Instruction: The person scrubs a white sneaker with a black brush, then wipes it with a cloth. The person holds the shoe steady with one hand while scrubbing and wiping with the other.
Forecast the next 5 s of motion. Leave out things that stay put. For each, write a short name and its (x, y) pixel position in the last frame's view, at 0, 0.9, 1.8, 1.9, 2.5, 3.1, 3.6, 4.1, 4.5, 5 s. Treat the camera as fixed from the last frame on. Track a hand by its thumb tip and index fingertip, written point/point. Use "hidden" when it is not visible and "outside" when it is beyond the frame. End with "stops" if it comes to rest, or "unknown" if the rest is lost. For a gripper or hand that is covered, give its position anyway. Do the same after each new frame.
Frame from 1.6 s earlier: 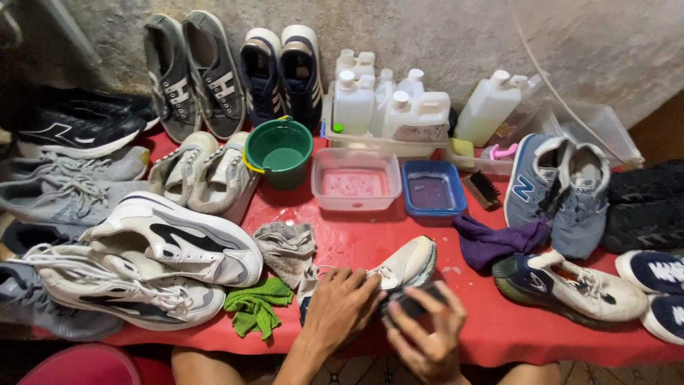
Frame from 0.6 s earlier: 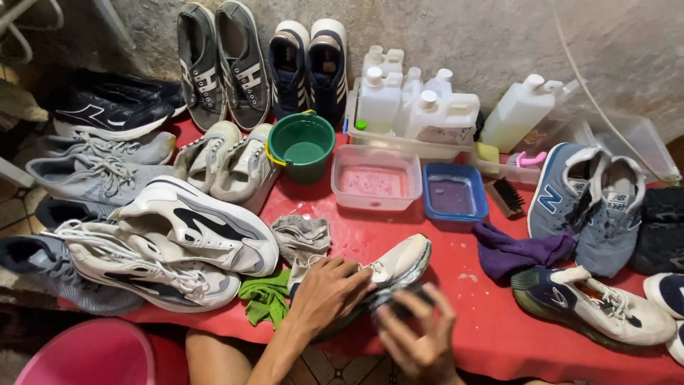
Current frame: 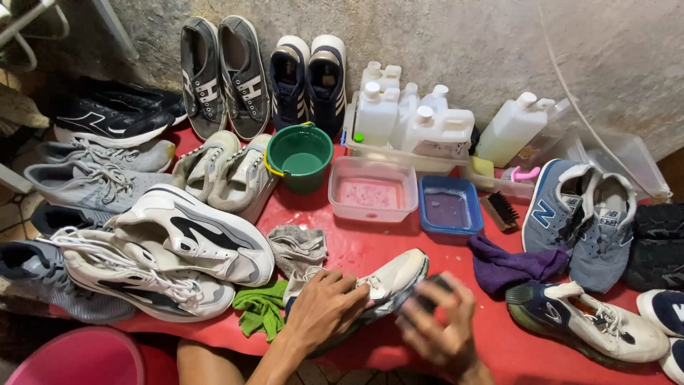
black scrubbing brush: (424, 299) (448, 259) (435, 277) (443, 259) (444, 272) (414, 297) (421, 297) (394, 307) (408, 293) (412, 292)
left hand: (370, 300)/(362, 293) (372, 299)/(366, 292) (373, 301)/(365, 293) (372, 300)/(366, 292) (372, 300)/(364, 293) (363, 295)/(361, 289) (364, 295)/(363, 286) (366, 294)/(365, 285) (354, 283)/(356, 281) (344, 284)/(354, 270)
right hand: (375, 354)/(400, 320) (434, 270)/(441, 241) (422, 299)/(418, 271) (433, 270)/(431, 242) (423, 283)/(442, 257) (381, 309)/(379, 312) (389, 303)/(400, 292) (367, 325)/(372, 310) (378, 302)/(386, 288) (383, 310)/(389, 292)

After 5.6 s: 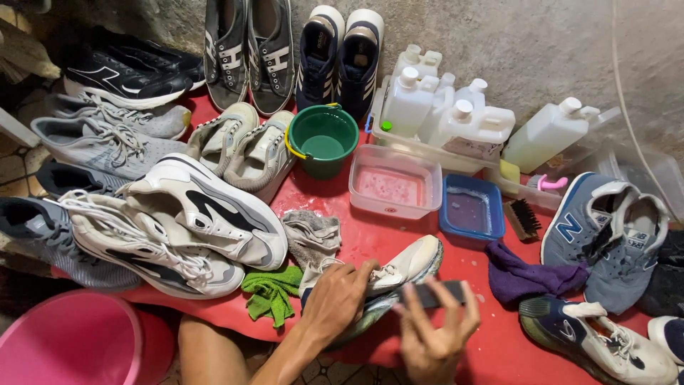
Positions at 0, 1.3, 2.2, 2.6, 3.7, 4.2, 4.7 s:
white sneaker with navy heel and green sole: (374, 286) (377, 287) (376, 283) (392, 291) (396, 296) (382, 287) (382, 284)
black scrubbing brush: (434, 294) (441, 291) (482, 253) (472, 278) stops
grey cloth: (312, 234) (312, 234) (312, 234) (312, 234) (399, 216) (469, 252) (439, 265)
left hand: (356, 288)/(373, 264) (359, 291)/(375, 270) (358, 286)/(373, 271) (400, 302)/(389, 277) (400, 306)/(390, 290) (388, 284)/(391, 273) (387, 280)/(386, 269)
right hand: (398, 304)/(407, 288) (405, 302)/(406, 300) (462, 258)/(473, 238) (457, 284)/(465, 267) (407, 223)/(397, 194) (477, 258)/(476, 241) (449, 278)/(442, 251)

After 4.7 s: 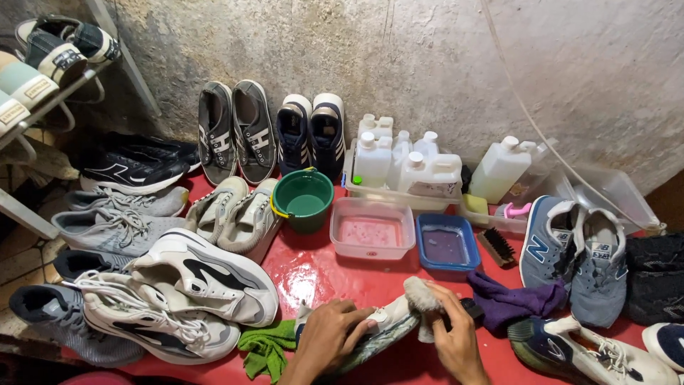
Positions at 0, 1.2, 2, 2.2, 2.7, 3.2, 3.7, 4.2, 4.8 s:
white sneaker with navy heel and green sole: (370, 327) (369, 330) (375, 332) (377, 336) (379, 337) (376, 336) (385, 336) (391, 344) (377, 342)
grey cloth: (423, 302) (407, 320) (403, 346) (377, 373) (429, 345) (406, 357) (410, 362) (443, 324) (419, 344)
left hand: (373, 322)/(373, 312) (372, 321)/(372, 319) (370, 332)/(383, 319) (369, 333)/(387, 326) (374, 344)/(388, 326) (372, 338)/(389, 321) (384, 343)/(393, 327) (389, 345)/(396, 330) (370, 335)/(352, 332)
right hand: (433, 312)/(422, 287) (427, 351)/(400, 325) (393, 367)/(382, 351) (373, 375)/(362, 365) (416, 356)/(413, 340) (406, 374)/(395, 358) (407, 372)/(393, 358) (472, 356)/(443, 321) (434, 373)/(409, 344)

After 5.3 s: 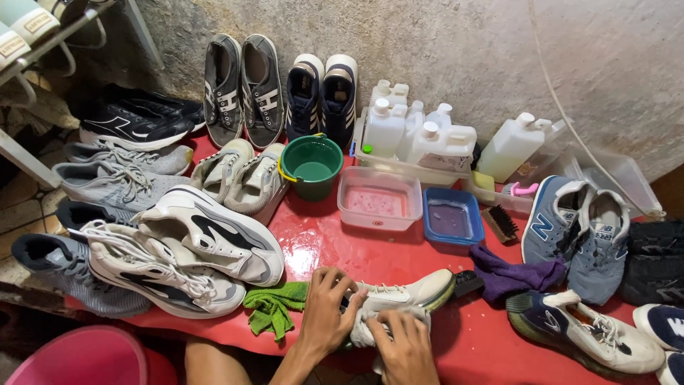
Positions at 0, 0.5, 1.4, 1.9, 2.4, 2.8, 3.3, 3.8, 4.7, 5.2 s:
white sneaker with navy heel and green sole: (383, 299) (384, 306) (385, 312) (382, 309) (382, 302) (385, 302) (386, 304) (386, 314) (374, 307) (372, 302)
grey cloth: (385, 323) (410, 325) (474, 324) (444, 314) (384, 326) (386, 330) (391, 330) (448, 315) (432, 317) (379, 326)
left hand: (366, 291)/(356, 293) (370, 297)/(357, 295) (372, 299)/(359, 299) (371, 295)/(358, 295) (352, 287)/(355, 301) (355, 295)/(357, 303) (359, 298)/(359, 306) (369, 298)/(354, 302) (369, 297)/(366, 277) (366, 295)/(365, 276)
right hand: (381, 342)/(368, 320) (402, 338)/(392, 323) (498, 350)/(474, 307) (462, 343)/(427, 301) (399, 358)/(368, 319) (396, 366)/(369, 322) (390, 347)/(373, 327) (469, 339)/(442, 301) (446, 350)/(425, 307) (365, 326)/(358, 318)

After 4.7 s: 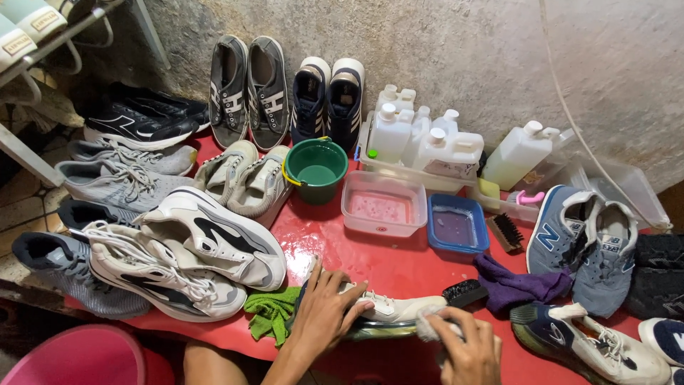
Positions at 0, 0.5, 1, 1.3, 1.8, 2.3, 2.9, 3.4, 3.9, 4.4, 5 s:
white sneaker with navy heel and green sole: (376, 314) (375, 310) (376, 311) (377, 311) (365, 320) (372, 312) (378, 317) (379, 334) (396, 331) (374, 324) (378, 334)
grey cloth: (434, 325) (380, 333) (454, 310) (436, 321) (377, 254) (318, 260) stops
left hand: (371, 305)/(369, 284) (369, 303)/(367, 283) (369, 303)/(368, 286) (370, 302)/(367, 283) (373, 324)/(368, 298) (363, 307)/(356, 290) (378, 328)/(367, 286) (375, 349)/(360, 332) (362, 338)/(376, 313) (380, 331)/(364, 278) (385, 360)/(366, 305)
right hand: (449, 360)/(428, 316) (367, 335)/(360, 326) (471, 328)/(454, 297) (453, 355)/(429, 312) (390, 265)/(372, 237) (415, 330)/(417, 304) (368, 359)/(364, 345) (409, 366)/(456, 324) (434, 339)/(438, 312) (402, 331)/(395, 320) (464, 323)/(466, 309)

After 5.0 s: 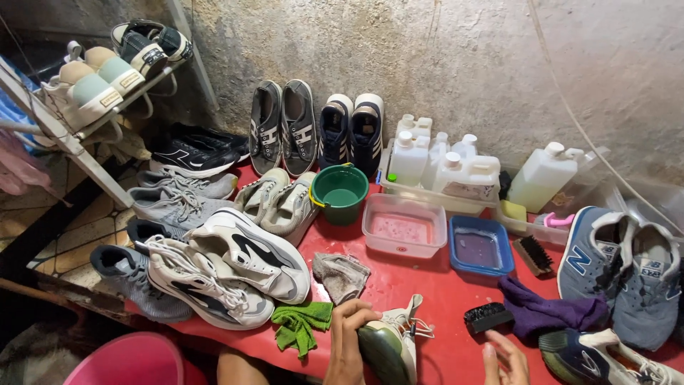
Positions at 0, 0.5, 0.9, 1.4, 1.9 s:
white sneaker with navy heel and green sole: (389, 342) (380, 334) (367, 339) (393, 353) (432, 352)
left hand: (393, 365)/(379, 316) (397, 360)/(372, 313) (331, 343)/(297, 294) (316, 333)/(305, 309) (378, 361)/(378, 346)
right hand: (488, 347)/(490, 333) (442, 373)/(438, 360) (432, 382)/(442, 353) unknown

